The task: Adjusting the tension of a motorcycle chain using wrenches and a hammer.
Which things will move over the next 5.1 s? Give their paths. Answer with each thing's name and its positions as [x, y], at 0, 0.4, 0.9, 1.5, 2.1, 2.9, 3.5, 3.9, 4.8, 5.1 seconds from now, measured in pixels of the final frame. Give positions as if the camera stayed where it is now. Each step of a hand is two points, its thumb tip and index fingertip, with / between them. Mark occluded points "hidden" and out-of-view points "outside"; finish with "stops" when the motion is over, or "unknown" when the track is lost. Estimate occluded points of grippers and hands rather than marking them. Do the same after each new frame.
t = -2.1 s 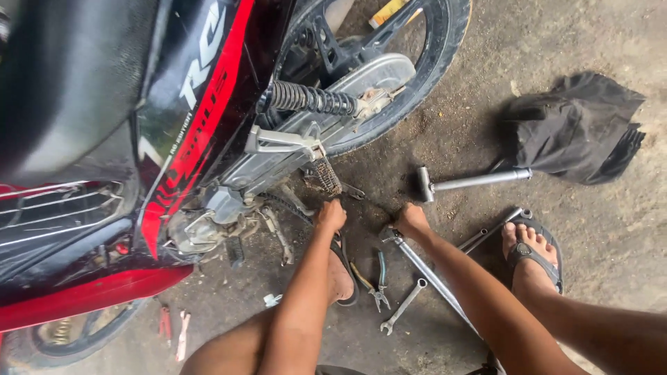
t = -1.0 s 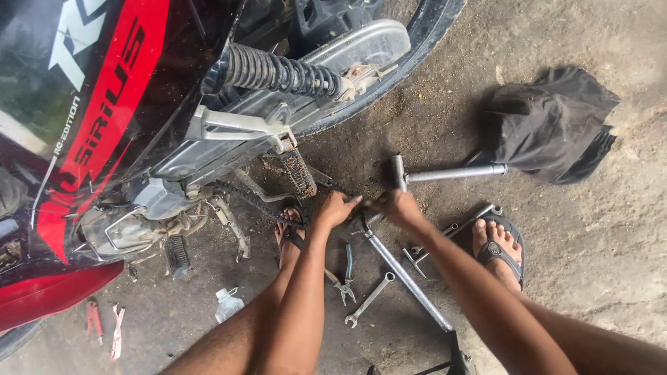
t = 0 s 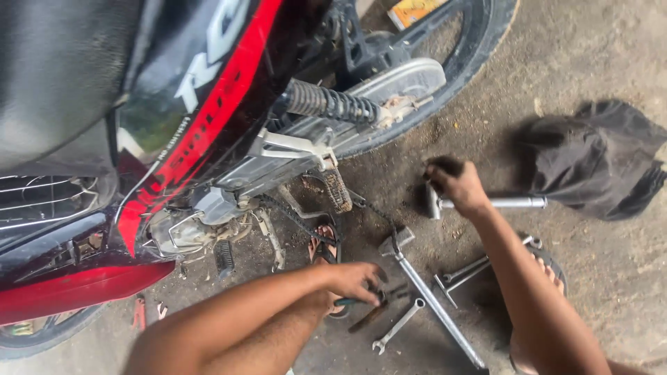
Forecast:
green-handled pliers: [375, 304] [349, 230] [354, 245] [359, 236] [363, 242] [369, 251] stops
small metal punch: [429, 181] [365, 200] [365, 220] [374, 217] [382, 235] [388, 238] [389, 236] [390, 236] [391, 242] [390, 245]
left hand: [376, 303]/[384, 284] [346, 248]/[348, 242] [346, 268]/[339, 259] [348, 252]/[347, 237] [353, 251]/[350, 233] [359, 262]/[355, 246] stops
right hand: [430, 168]/[426, 168] [370, 208]/[369, 203] [371, 232]/[368, 227] [377, 232]/[378, 228] [385, 239]/[381, 227] [488, 196]/[490, 187] [473, 192]/[471, 190] [472, 193]/[470, 192] [385, 241]/[385, 255] [385, 247]/[386, 251]

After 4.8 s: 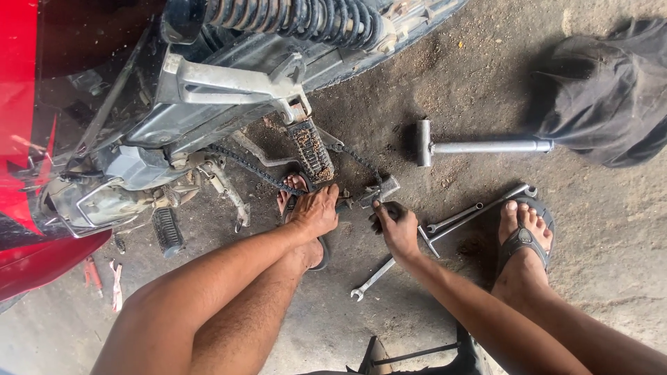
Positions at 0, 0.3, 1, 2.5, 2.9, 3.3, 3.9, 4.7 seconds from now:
green-handled pliers: [349, 200] [348, 200] [348, 203] [350, 218] [353, 222] [352, 222] [344, 202] [347, 205]
small metal punch: [375, 200] [372, 200] [374, 203] [376, 214] [375, 215] [375, 217] [372, 198] [373, 201]
left hand: [334, 217]/[332, 200] [332, 218]/[331, 202] [333, 219]/[332, 202] [333, 229]/[337, 211] [337, 231]/[342, 213] [332, 228]/[341, 212] [335, 215]/[330, 198] [339, 218]/[334, 202]

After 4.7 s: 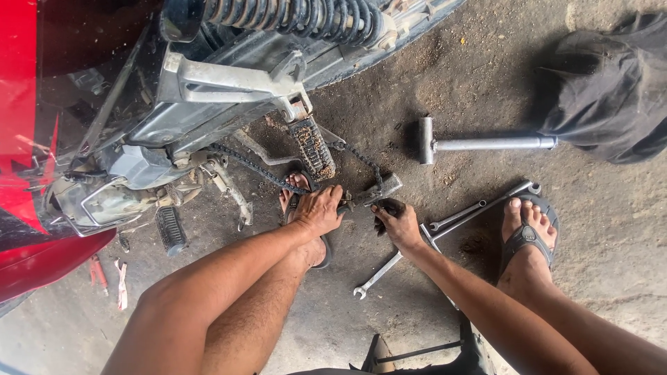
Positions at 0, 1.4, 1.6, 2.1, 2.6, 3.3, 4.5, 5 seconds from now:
steel hammer with cylindrical head: [483, 144] [445, 161] [408, 196] [388, 241] [401, 200] [462, 154] stops
left hand: [341, 216]/[337, 200] [336, 212]/[339, 195] [335, 204]/[344, 185] [343, 200]/[344, 189] [338, 204]/[342, 190] [340, 218]/[338, 201] stops
right hand: [371, 208]/[375, 210] [447, 161]/[452, 150] [431, 203]/[431, 189] [404, 241]/[403, 231] [403, 200]/[419, 209] [371, 208]/[376, 216] stops

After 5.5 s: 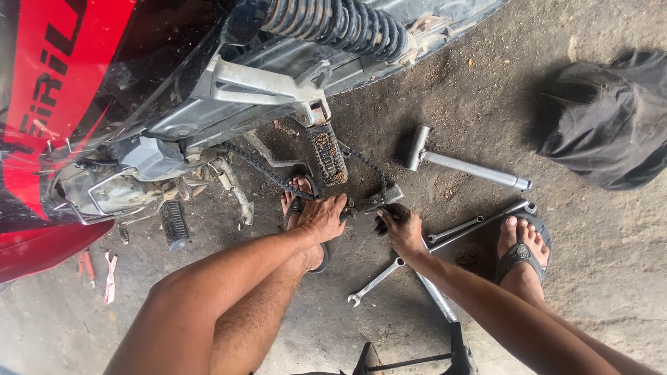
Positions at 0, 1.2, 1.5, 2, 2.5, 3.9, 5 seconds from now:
black drive chain: [292, 190] [292, 190] [292, 190] [292, 190] [292, 190] [292, 190] [369, 163]
green-handled pliers: [352, 210] [353, 210] [354, 210] [357, 209] [356, 210] [363, 201] [362, 255]
steel hammer with cylindrical head: [465, 167] [465, 167] [465, 167] [460, 166] [462, 168] [434, 203] [478, 158]
left hand: [344, 222]/[342, 206] [342, 224]/[340, 209] [341, 222]/[342, 206] [336, 220]/[338, 207] [345, 222]/[345, 208] [342, 213]/[346, 199] [356, 210]/[368, 206]
right hand: [376, 213]/[377, 219] [375, 213]/[375, 219] [377, 213]/[379, 218] [452, 180]/[456, 166] [451, 177]/[459, 157] [424, 224]/[437, 217] [383, 203]/[385, 204]

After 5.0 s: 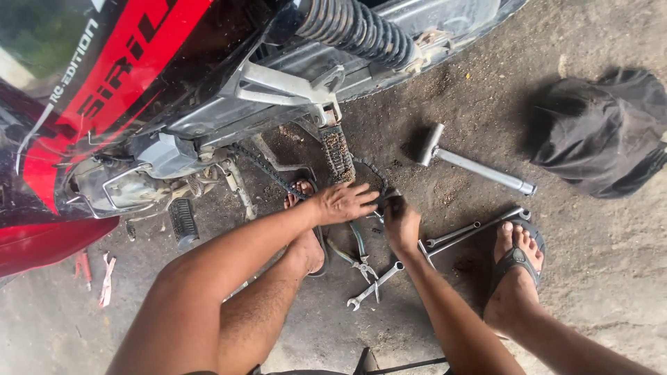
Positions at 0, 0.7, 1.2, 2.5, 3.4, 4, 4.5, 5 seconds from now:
black drive chain: [371, 169] [376, 163] [380, 144] [370, 142] [359, 133] [344, 140] [358, 132] [383, 101]
left hand: [357, 213]/[369, 209] [372, 190]/[373, 187] [395, 173]/[385, 169] [445, 151]/[427, 161] [309, 111]/[314, 124] [279, 145]/[266, 152] [259, 147]/[269, 151] [272, 150]/[272, 155]
right hand: [385, 206]/[387, 207] [406, 200]/[404, 197] [407, 177]/[401, 181] [444, 128]/[443, 123] [352, 97]/[346, 98] [361, 87]/[353, 84] [412, 80]/[400, 85] [455, 81]/[457, 84]

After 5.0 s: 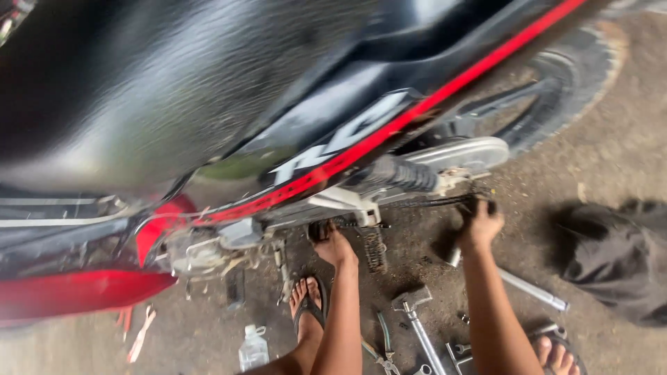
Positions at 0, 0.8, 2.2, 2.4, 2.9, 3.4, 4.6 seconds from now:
black drive chain: [417, 203] [345, 228] [343, 227] [344, 226] [350, 226] [339, 226] [338, 227]
motorcycle rear wheel: [469, 125] [469, 125] [469, 125] [469, 125] [469, 125] [469, 125] [482, 120]
left hand: [318, 234]/[317, 238] [421, 201]/[408, 205] [413, 193]/[402, 189] [413, 189]/[395, 183] [413, 193]/[398, 187] [413, 205]/[400, 199] [385, 208]/[390, 205]
right hand: [480, 196]/[482, 199] [416, 204]/[418, 200] [408, 199]/[409, 191] [413, 190]/[413, 187] [416, 191]/[417, 186] [417, 197]/[418, 194] [562, 76]/outside

